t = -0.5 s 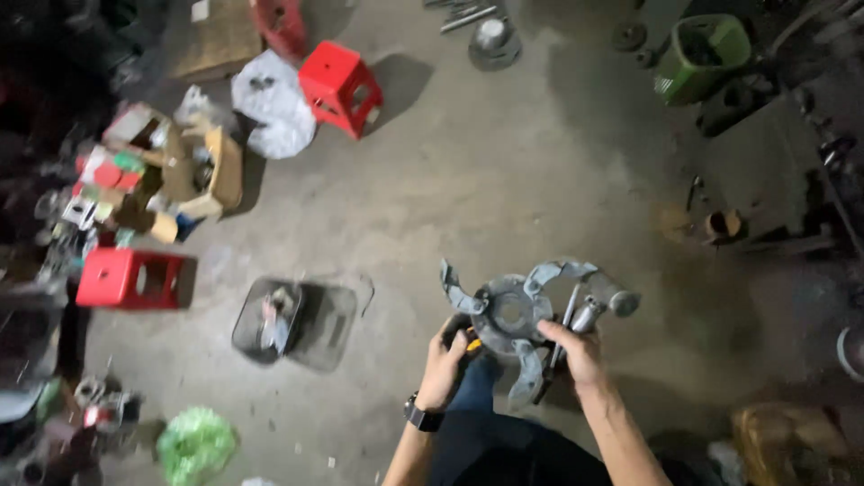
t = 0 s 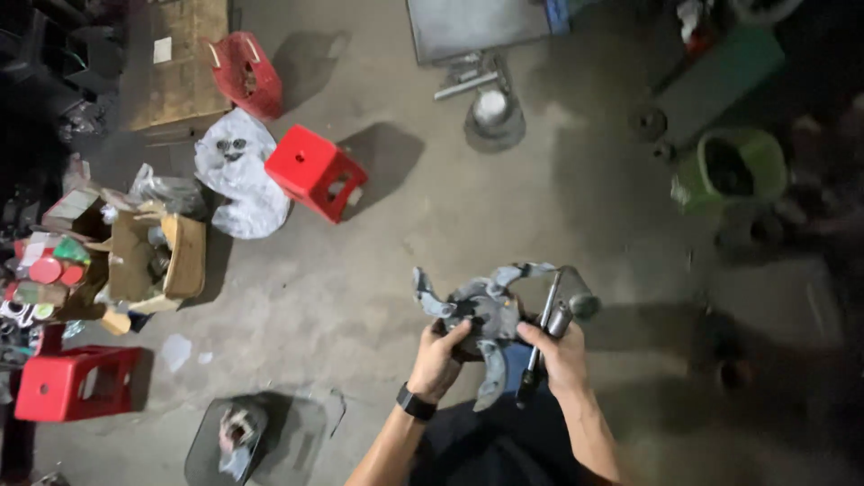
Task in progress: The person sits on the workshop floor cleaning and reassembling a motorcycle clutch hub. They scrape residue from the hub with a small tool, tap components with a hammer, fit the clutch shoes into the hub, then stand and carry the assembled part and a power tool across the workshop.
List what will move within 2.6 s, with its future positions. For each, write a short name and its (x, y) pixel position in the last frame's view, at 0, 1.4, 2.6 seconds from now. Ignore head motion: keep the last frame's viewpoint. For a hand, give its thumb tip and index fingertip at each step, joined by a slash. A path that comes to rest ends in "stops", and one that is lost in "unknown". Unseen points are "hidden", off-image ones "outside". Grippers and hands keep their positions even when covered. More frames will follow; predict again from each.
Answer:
gray metal clutch hub with three shoes: (482, 319) outside outside
hammer bunched with metal rod tools: (551, 331) outside outside
left hand: (467, 322)/(472, 310) outside outside
right hand: (525, 327)/(530, 320) outside outside

